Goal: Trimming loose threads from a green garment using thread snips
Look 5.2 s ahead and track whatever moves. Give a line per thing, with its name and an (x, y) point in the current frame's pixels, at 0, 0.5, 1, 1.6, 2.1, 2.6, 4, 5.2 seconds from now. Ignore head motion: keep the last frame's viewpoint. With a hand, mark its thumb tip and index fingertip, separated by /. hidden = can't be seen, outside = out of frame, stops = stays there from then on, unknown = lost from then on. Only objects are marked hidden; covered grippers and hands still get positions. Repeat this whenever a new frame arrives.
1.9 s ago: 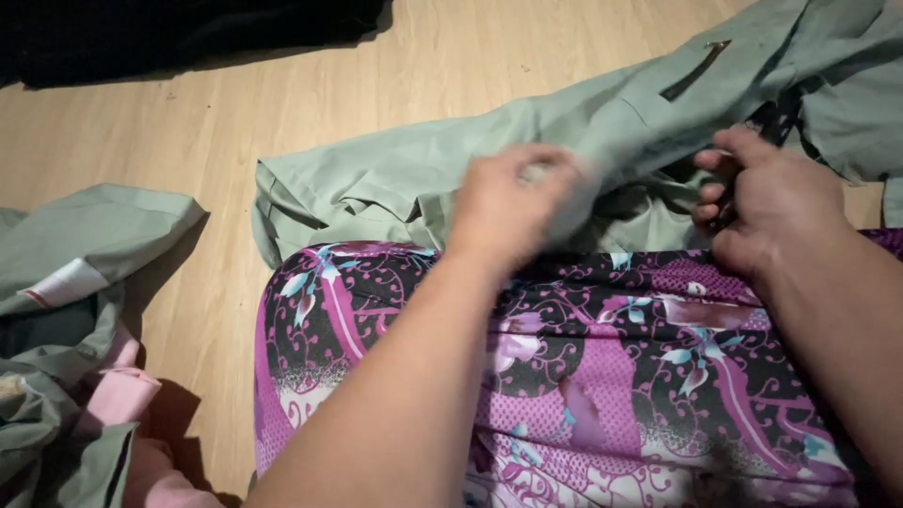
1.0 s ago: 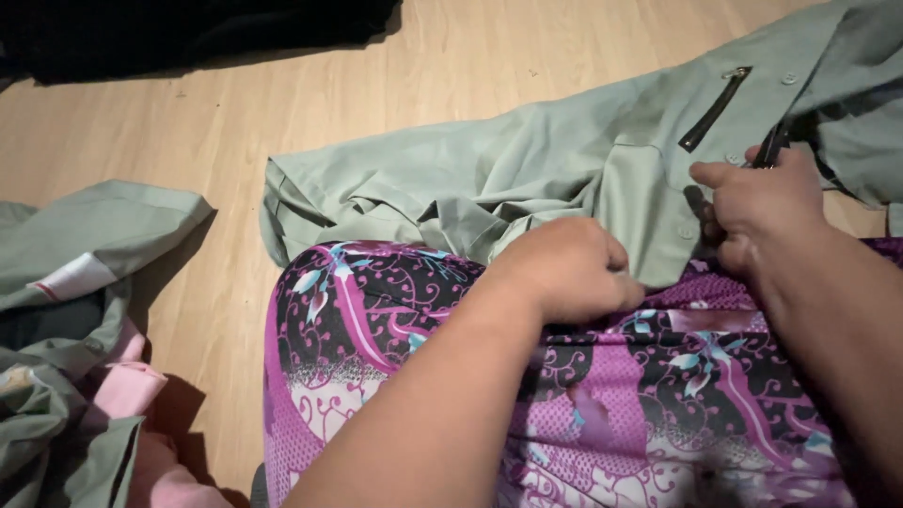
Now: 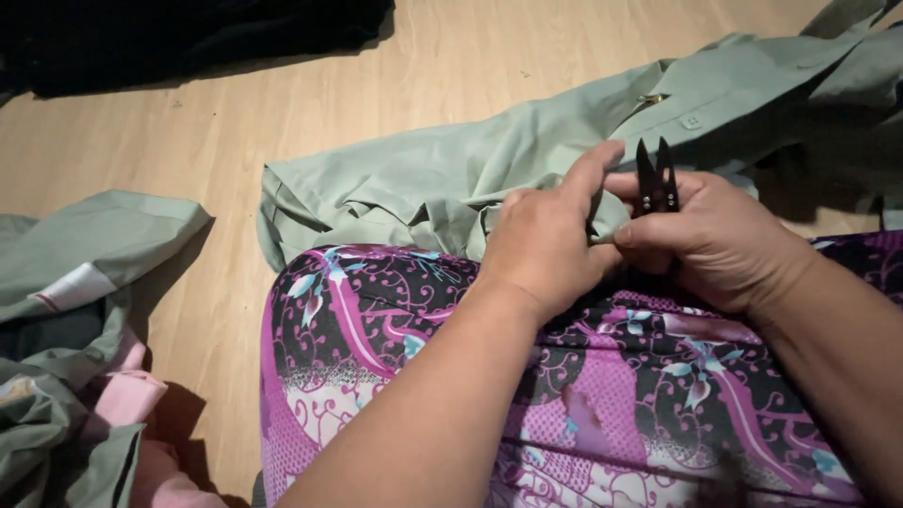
sage green button-up shirt: (593, 141) (594, 153) (600, 138) (596, 158) (575, 159) (586, 156) (588, 152) (581, 156)
black thread snips: (659, 195) (788, 138) (695, 173) (750, 148) (677, 126) (669, 185) (648, 180) (710, 173)
left hand: (618, 249)/(617, 146) (599, 265)/(591, 247) (621, 265)/(628, 151) (546, 188)/(565, 157) (558, 191)/(583, 194) (559, 189)/(583, 151) (588, 166)/(588, 163) (574, 197)/(556, 220)
right hand: (619, 238)/(595, 185) (729, 123)/(767, 145) (633, 177)/(635, 175) (686, 141)/(696, 156) (640, 131)/(639, 118) (624, 175)/(613, 183) (647, 198)/(661, 161) (696, 174)/(701, 162)

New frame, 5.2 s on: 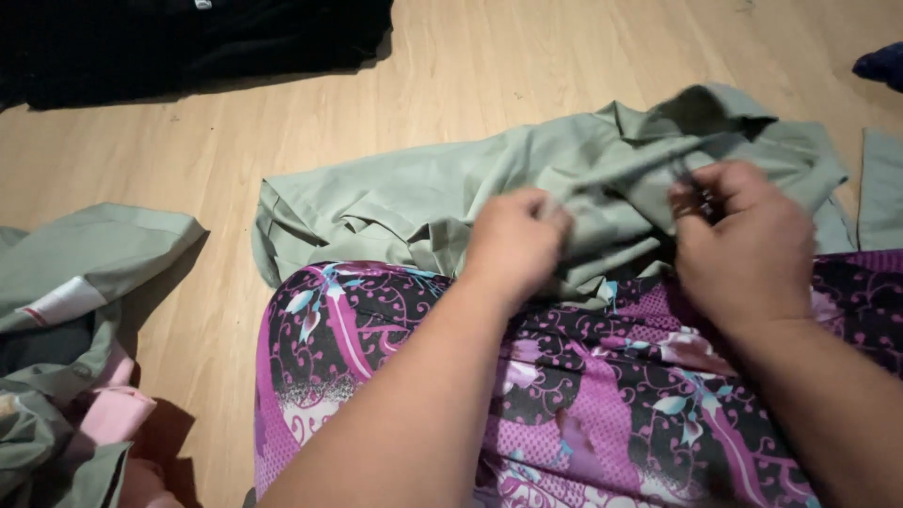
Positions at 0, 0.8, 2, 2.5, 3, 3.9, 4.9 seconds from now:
sage green button-up shirt: (571, 176) (549, 186) (528, 186) (533, 180) (528, 174) (523, 172) (522, 191)
black thread snips: (694, 195) (741, 174) (650, 173) (639, 221) (667, 201) (632, 212) (679, 168)
left hand: (565, 215)/(547, 237) (395, 187)/(371, 174) (578, 235)/(594, 200) (625, 221)/(614, 217) (591, 178)/(586, 186) (586, 187)/(576, 209) (608, 232)/(608, 215)
right hand: (681, 195)/(685, 184) (669, 189)/(705, 189) (594, 184)/(596, 182) (625, 223)/(622, 221) (645, 212)/(650, 203) (627, 227)/(641, 195) (634, 191)/(641, 201)

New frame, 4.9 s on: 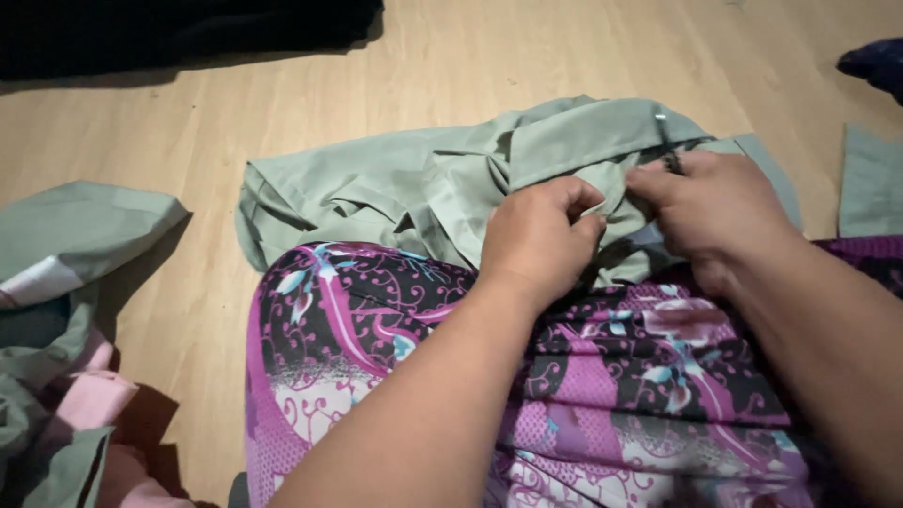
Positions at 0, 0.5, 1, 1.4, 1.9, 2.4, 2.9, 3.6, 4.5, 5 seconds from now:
black thread snips: (670, 155) (714, 167) (691, 171) (656, 204) (646, 199) (640, 212) (635, 202) (650, 193) (695, 178) (722, 154)
left hand: (599, 218)/(600, 202) (664, 177)/(668, 174) (617, 170)/(626, 163) (592, 161)/(593, 170) (603, 173)/(605, 181) (591, 173)/(591, 184) (602, 181)/(596, 190) (599, 179)/(597, 185) (649, 269)/(671, 228) (651, 218)/(632, 204)
right hand: (626, 178)/(633, 188) (683, 175)/(683, 191) (652, 176)/(657, 188) (645, 213)/(654, 184) (641, 209)/(642, 186) (638, 227)/(643, 202) (641, 219)/(641, 195) (651, 209)/(654, 188) (675, 200)/(702, 120) (704, 167)/(697, 139)

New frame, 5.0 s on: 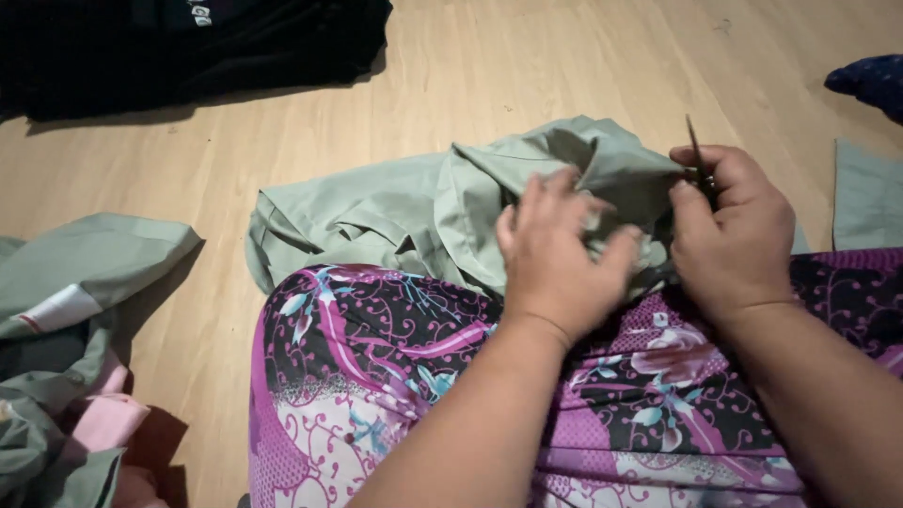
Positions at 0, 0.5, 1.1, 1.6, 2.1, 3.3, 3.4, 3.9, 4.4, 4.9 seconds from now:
sage green button-up shirt: (494, 205) (479, 215) (499, 193) (491, 211) (469, 199) (516, 185) (518, 187) (532, 193) (561, 189) (552, 181)
black thread snips: (701, 172) (715, 160) (639, 212) (637, 211) (700, 188) (627, 233) (666, 217) (744, 210) (791, 218) (863, 175)
left hand: (634, 235)/(618, 221) (590, 199)/(553, 168) (582, 189)/(572, 207) (584, 204)/(566, 231) (573, 259)/(588, 246) (538, 274)/(533, 265) (543, 272)/(533, 264) (469, 236)/(457, 200) (821, 306)/(735, 223) (707, 240)/(670, 239)
right hand: (685, 185)/(677, 158) (686, 157)/(684, 197) (627, 224)/(635, 203) (648, 235)/(636, 203) (693, 211)/(673, 178) (629, 255)/(618, 216) (664, 239)/(657, 200) (772, 242)/(720, 208) (776, 253)/(740, 224) (768, 205)/(770, 184)

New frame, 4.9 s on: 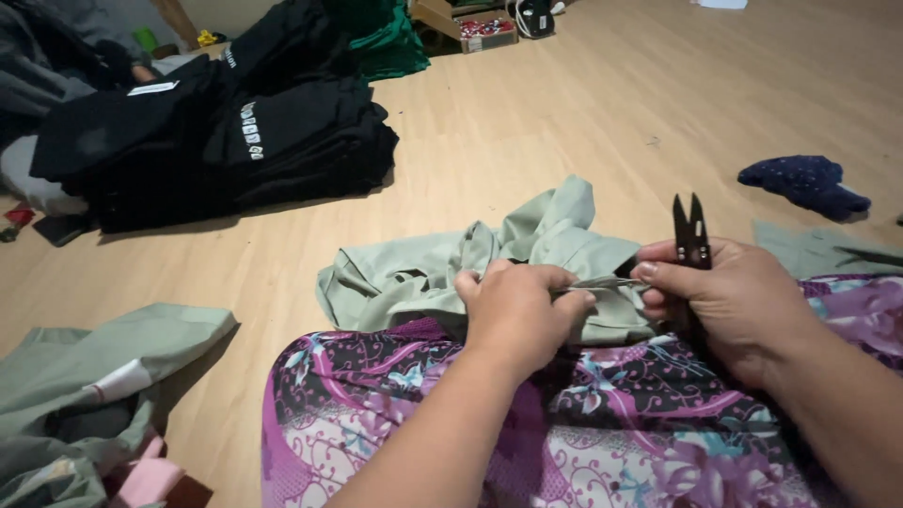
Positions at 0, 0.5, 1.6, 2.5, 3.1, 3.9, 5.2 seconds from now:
sage green button-up shirt: (494, 261) (465, 261) (494, 256) (500, 266) (473, 254) (483, 264) (488, 266)
black thread snips: (691, 247) (585, 233) (506, 300) (541, 315) (584, 236) (646, 234) (529, 307)
left hand: (596, 295)/(581, 298) (536, 284)/(538, 297) (458, 252)/(460, 259) (419, 257)/(436, 259) (446, 245)/(455, 250) (408, 242)/(399, 243) (474, 259)/(472, 267)
right hand: (639, 270)/(641, 257) (548, 262)/(550, 253) (496, 281)/(478, 302) (523, 330)/(517, 333) (549, 257)/(579, 223) (616, 232)/(589, 261) (521, 283)/(501, 311)

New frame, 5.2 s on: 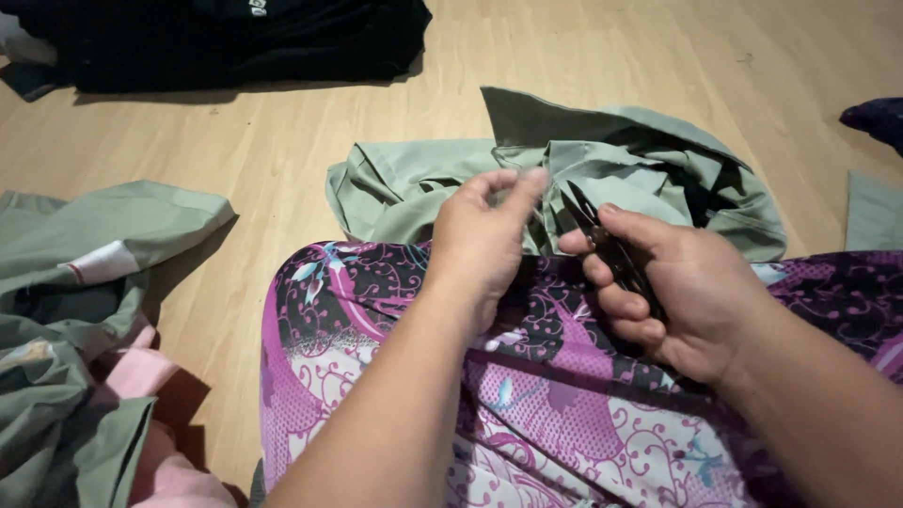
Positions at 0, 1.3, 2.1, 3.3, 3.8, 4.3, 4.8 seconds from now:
sage green button-up shirt: (557, 183) (546, 183) (539, 199) (554, 203) stops
black thread snips: (604, 243) (561, 238) (709, 182) (642, 257) (658, 258) (632, 295) (626, 293)
left hand: (545, 170)/(530, 182) (515, 197)/(529, 223) (474, 182)/(418, 167) (452, 178)/(450, 165) (406, 196)/(377, 172) (442, 194)/(459, 192) (404, 182)/(412, 182)
right hand: (600, 210)/(565, 243) (558, 210)/(540, 240) (669, 218)/(680, 201) (614, 283)/(615, 241) (613, 283)/(619, 229) (597, 325)/(596, 254) (597, 320)/(597, 257)

